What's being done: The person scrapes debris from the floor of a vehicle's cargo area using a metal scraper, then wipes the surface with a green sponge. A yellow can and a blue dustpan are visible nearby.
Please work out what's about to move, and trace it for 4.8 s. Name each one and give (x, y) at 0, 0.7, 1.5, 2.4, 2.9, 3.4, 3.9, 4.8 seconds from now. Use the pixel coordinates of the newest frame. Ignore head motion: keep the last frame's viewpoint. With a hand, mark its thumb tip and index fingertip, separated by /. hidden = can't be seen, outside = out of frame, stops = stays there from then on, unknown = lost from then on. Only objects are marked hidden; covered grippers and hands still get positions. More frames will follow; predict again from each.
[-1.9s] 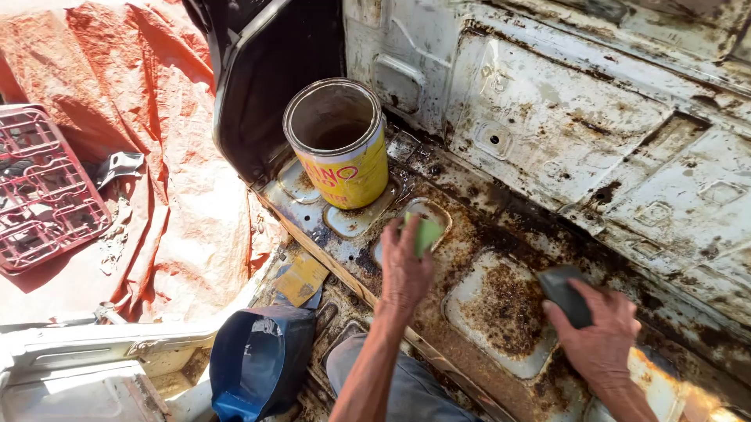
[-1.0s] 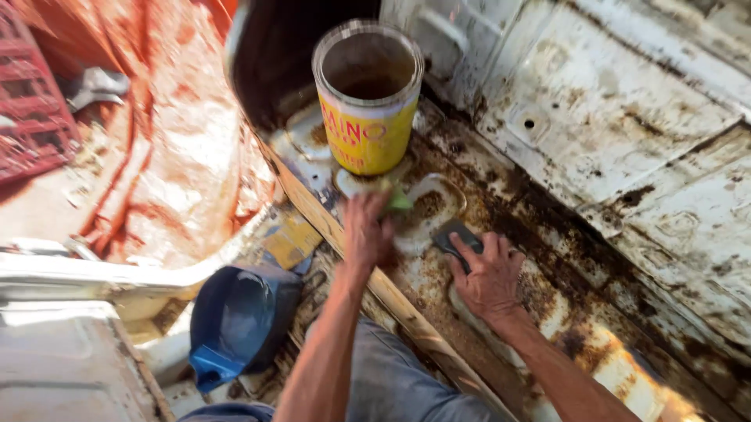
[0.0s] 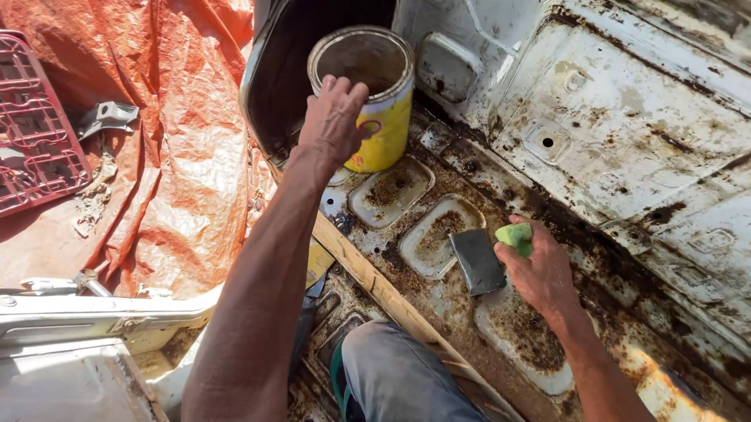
green sponge: (515, 238) (533, 251) stops
dark gray sandpaper pad: (478, 260) (483, 256) (398, 257) (533, 312) stops
long metal scraper brush: hidden hidden hidden outside (505, 341) (471, 326) (427, 290) (462, 328)
left hand: (374, 127)/(360, 102) (402, 232)/(369, 183) (369, 217)/(348, 184) (421, 288)/(397, 222) (376, 229)/(347, 199) (380, 228)/(349, 196) (378, 229)/(350, 197) (370, 214)/(351, 200)
right hand: (500, 248)/(512, 221) (477, 277)/(488, 248) (394, 277)/(395, 251) outside (525, 386)/(522, 354) (512, 371)/(490, 336) (465, 322)/(441, 293) (491, 370)/(478, 337)

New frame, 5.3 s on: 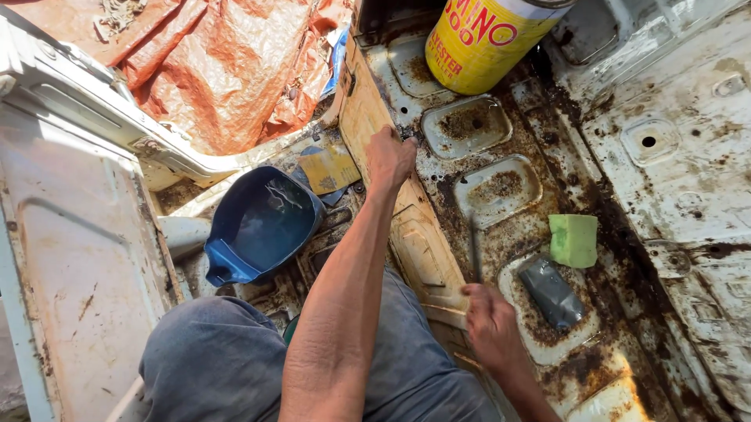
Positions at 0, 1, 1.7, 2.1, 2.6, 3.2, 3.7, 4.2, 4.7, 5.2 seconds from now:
long metal scraper brush: (475, 256) (494, 291) (471, 247) (459, 217) (458, 205) (471, 230) (474, 224) (477, 246) (471, 198) (468, 201)
left hand: (412, 141)/(404, 141) (411, 138)/(398, 131) (411, 142)/(382, 124) stops
right hand: (475, 290)/(455, 293) (516, 334)/(515, 309) (496, 286)/(490, 257) (481, 258)/(477, 234) (479, 237)/(474, 218) (496, 278)/(493, 250) (504, 260)/(490, 242) (504, 288)/(493, 258) (493, 230)/(488, 213) (492, 232)/(484, 211)

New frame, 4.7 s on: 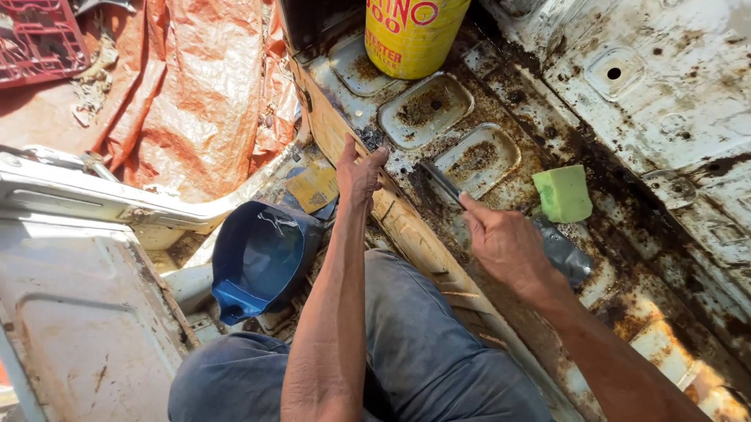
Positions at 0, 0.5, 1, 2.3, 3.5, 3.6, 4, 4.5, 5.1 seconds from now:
long metal scraper brush: (445, 185) (443, 189) (472, 163) (440, 210) (453, 213) (460, 221) (437, 194) (390, 143) (396, 140)
left hand: (388, 146)/(350, 133) (388, 142)/(349, 133) (387, 144)/(348, 135) (384, 150)/(348, 135) (388, 145)/(348, 133) (386, 146)/(351, 135) (378, 146)/(348, 135) (424, 173)/(380, 172) (417, 165)/(378, 166)
right hand: (473, 212)/(467, 195) (473, 215)/(462, 195) (492, 190)/(486, 176) (479, 250)/(466, 230) (499, 245)/(483, 223) (501, 253)/(486, 230) (472, 220)/(460, 202) (418, 170)/(411, 159) (425, 160)/(419, 155)

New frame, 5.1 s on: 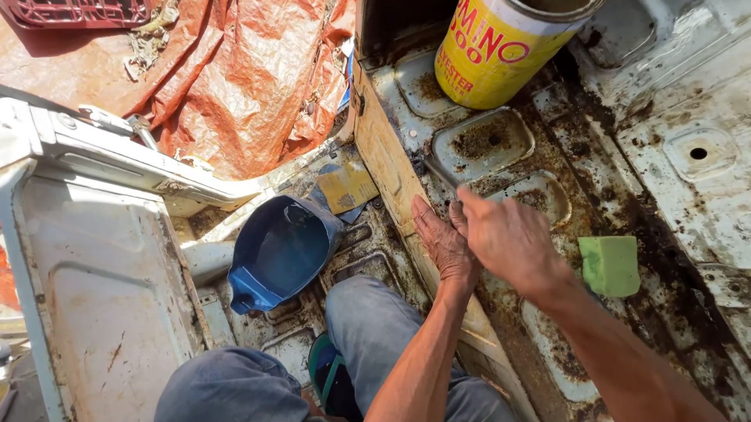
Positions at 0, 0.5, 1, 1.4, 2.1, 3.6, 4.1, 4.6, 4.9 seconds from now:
long metal scraper brush: (444, 176) (449, 186) (444, 162) (584, 249) (577, 180) (534, 182) (491, 283) (478, 266) (477, 274)
left hand: (457, 201)/(416, 191) (451, 203)/(412, 195) (435, 203)/(407, 191) (439, 196)/(408, 200) (443, 192)/(402, 196) (436, 198)/(406, 199) (421, 210)/(404, 196) (428, 198)/(406, 192) (411, 206)/(410, 200)
right hand: (471, 204)/(463, 195) (481, 216)/(470, 202) (457, 196)/(450, 178) (592, 292)/(593, 268) (584, 215)/(580, 200) (547, 215)/(544, 203) (511, 337)/(512, 308) (509, 313)/(498, 284) (501, 327)/(495, 294)

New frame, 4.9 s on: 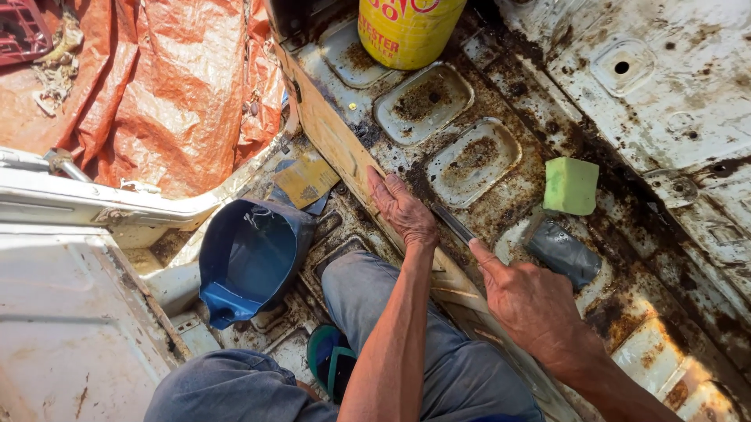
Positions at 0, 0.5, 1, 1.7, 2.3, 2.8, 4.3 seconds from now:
long metal scraper brush: (455, 226) (426, 185) (440, 195) (433, 177) (430, 186) (438, 180) (482, 253)
left hand: (376, 175)/(376, 171) (396, 163)/(368, 168) (391, 173)/(373, 164) (391, 172)/(372, 163) (388, 173)/(370, 166) (391, 171)/(372, 163) (386, 175)/(369, 166)
right hand: (488, 272)/(476, 242) (453, 222)/(445, 198) (469, 225)/(459, 202) (468, 206)/(451, 185) (455, 219)/(445, 199) (463, 214)/(458, 194) (517, 308)/(506, 273)

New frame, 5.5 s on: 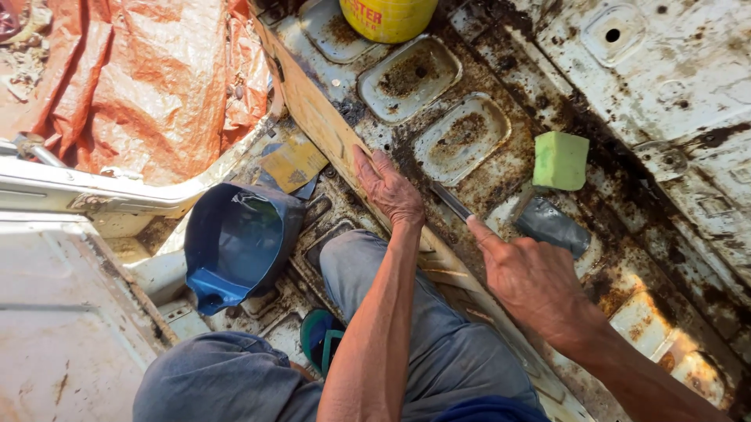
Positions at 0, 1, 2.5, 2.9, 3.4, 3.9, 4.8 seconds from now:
long metal scraper brush: (452, 204) (475, 201) (465, 240) (455, 268) (457, 230) (426, 221) (430, 192)
left hand: (375, 153)/(356, 145) (374, 152)/(354, 146) (384, 146)/(344, 136) (386, 149)/(345, 136) (381, 149)/(342, 134) (385, 148)/(344, 133) (362, 126)/(349, 125)
right hand: (488, 255)/(476, 222) (508, 243)/(501, 216) (511, 286)/(497, 256) (499, 310)/(486, 281) (503, 270)/(489, 244) (468, 255)/(451, 229) (475, 230)/(459, 206)

